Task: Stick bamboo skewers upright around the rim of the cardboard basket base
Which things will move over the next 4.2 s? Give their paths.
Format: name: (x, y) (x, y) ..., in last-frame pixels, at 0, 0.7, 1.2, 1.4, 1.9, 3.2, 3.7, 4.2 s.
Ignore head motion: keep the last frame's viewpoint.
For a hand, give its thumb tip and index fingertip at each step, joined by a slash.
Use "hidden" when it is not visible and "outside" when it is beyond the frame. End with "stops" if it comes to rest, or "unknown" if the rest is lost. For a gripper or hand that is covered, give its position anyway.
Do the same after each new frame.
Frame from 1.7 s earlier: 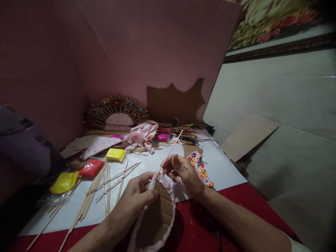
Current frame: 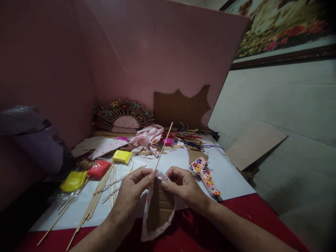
fabric-edged cardboard base: (159, 206) (159, 207) (156, 206) (157, 202) (154, 206) (154, 216) stops
long bamboo skewer: (164, 146) (164, 146) (164, 147) (162, 143) (159, 144) (170, 152) stops
floral hot glue gun: (203, 174) (203, 174) (203, 174) (203, 174) (201, 170) (192, 180) stops
left hand: (158, 175)/(158, 176) (157, 175)/(158, 175) (166, 185)/(167, 180) (164, 181)/(166, 179) (165, 181)/(165, 183) (168, 192)/(173, 191) (168, 194)/(175, 192) (168, 195)/(174, 192)
right hand: (162, 182)/(166, 184) (163, 182)/(166, 184) (164, 180)/(166, 181) (173, 166)/(171, 169) (199, 177)/(206, 170) (188, 196)/(199, 214) (188, 195)/(196, 213) (190, 196)/(196, 211)

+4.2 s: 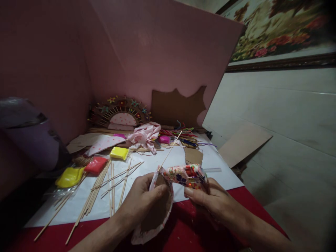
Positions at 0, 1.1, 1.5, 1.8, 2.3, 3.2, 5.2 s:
long bamboo skewer: (170, 150) (171, 149) (171, 150) (170, 149) (171, 149) (170, 150) (164, 147)
floral hot glue gun: (189, 175) (191, 174) (192, 175) (193, 176) (189, 178) (188, 180) (206, 155)
left hand: (167, 187)/(172, 185) (168, 187)/(170, 189) (167, 187)/(170, 188) (167, 186)/(171, 188) (167, 187)/(172, 185) (168, 186)/(172, 185) (164, 181)/(166, 184)
right hand: (187, 187)/(193, 201) (190, 189)/(192, 204) (193, 197)/(190, 201) (194, 196)/(192, 202) (189, 192)/(182, 186) (186, 194)/(178, 196) (205, 164)/(203, 162)

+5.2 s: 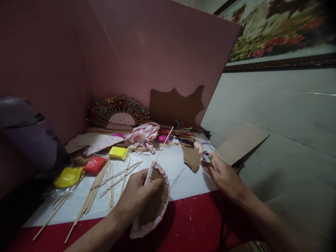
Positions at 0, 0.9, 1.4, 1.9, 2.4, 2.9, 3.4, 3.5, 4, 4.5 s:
fabric-edged cardboard base: (152, 201) (153, 202) (153, 202) (153, 202) (158, 215) (160, 213) (163, 214) (164, 214) (164, 214) (152, 204)
long bamboo skewer: (163, 146) (167, 145) (166, 147) (166, 146) (183, 153) (183, 153) (186, 156) (190, 157) (190, 155) (162, 142)
floral hot glue gun: (204, 154) (194, 162) stops
left hand: (162, 180)/(164, 182) (165, 181)/(167, 181) (166, 181)/(168, 180) (165, 180)/(166, 182) (173, 197)/(175, 198) (173, 198)/(175, 201) (176, 200)/(179, 200) (176, 204)/(180, 203) (176, 204)/(179, 203) (163, 181)/(166, 181)
right hand: (203, 162)/(201, 161) (174, 178)/(164, 172) (176, 185)/(166, 171) (190, 182)/(184, 169) (166, 152)/(163, 153) (172, 140)/(171, 141) (158, 151)/(155, 151) (151, 158)/(147, 158) (136, 155)/(134, 154) (150, 153)/(149, 155)

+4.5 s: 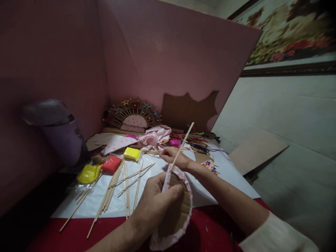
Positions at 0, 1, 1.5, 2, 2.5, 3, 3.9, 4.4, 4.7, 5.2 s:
fabric-edged cardboard base: (173, 209) (172, 205) (173, 204) (172, 204) (173, 204) (172, 203) (186, 234) (178, 224) (169, 206) (173, 203)
long bamboo skewer: (182, 146) (181, 150) (181, 148) (180, 148) (182, 147) (181, 147) (216, 162) (201, 150) (177, 142) (181, 148)
long bamboo skewer: (132, 176) (132, 176) (132, 176) (132, 176) (132, 176) (132, 176) (132, 176) (143, 145) (200, 131) (213, 164)
short bamboo stick piece: hidden (181, 178) (185, 175) (181, 175) (186, 173) (186, 172) hidden hidden hidden hidden
left hand: (184, 186)/(186, 186) (184, 183)/(184, 185) (183, 182)/(184, 183) (183, 181)/(184, 184) (183, 182)/(184, 182) (183, 182)/(184, 182) (201, 219)/(202, 216) (193, 204)/(195, 198) (180, 182)/(181, 180) (183, 180)/(184, 178)
right hand: (165, 155)/(163, 158) (188, 182)/(189, 185) (190, 180)/(191, 184) (189, 182)/(191, 186) (190, 180)/(193, 182) (192, 179)/(195, 180) (160, 164)/(161, 165) (153, 154)/(146, 152) (202, 142)/(196, 136) (226, 151)/(222, 156)

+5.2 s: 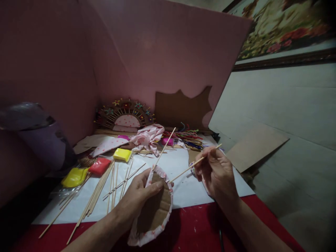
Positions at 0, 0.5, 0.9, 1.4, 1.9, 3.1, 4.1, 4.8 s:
fabric-edged cardboard base: (152, 207) (158, 215) (158, 216) (158, 217) (160, 218) stops
long bamboo skewer: (165, 148) (174, 154) (175, 155) (177, 155) (177, 159) (179, 161) stops
long bamboo skewer: (195, 163) (185, 165) (184, 166) (184, 166) (183, 167) stops
left hand: (165, 181)/(167, 180) (173, 190)/(175, 186) (173, 192)/(176, 187) (173, 194)/(176, 189) (174, 195)/(179, 193) (171, 188)/(176, 196) (174, 196)/(178, 195) (173, 198)/(176, 198)
right hand: (210, 149)/(206, 155) (194, 153)/(195, 157) (193, 153)/(194, 158) (194, 152)/(194, 158) (191, 153)/(191, 159) (191, 152)/(191, 160) (190, 152)/(193, 160) (189, 154)/(190, 160)

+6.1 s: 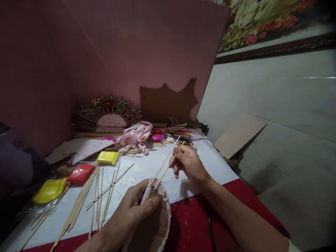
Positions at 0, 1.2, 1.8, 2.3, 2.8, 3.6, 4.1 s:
long bamboo skewer: (166, 159) (164, 157) (164, 156) (163, 157) (160, 154) stops
left hand: (161, 197)/(165, 194) (157, 185)/(162, 191) (158, 185)/(167, 184) (158, 187)/(166, 185) (158, 184)/(161, 184) (153, 189)/(163, 187) (156, 194)/(165, 181)
right hand: (175, 148)/(176, 156) (171, 156)/(168, 166) (166, 162)/(166, 170) (166, 163)/(166, 171) (164, 167)/(162, 171) (160, 173)/(163, 176) (160, 172)/(163, 175)

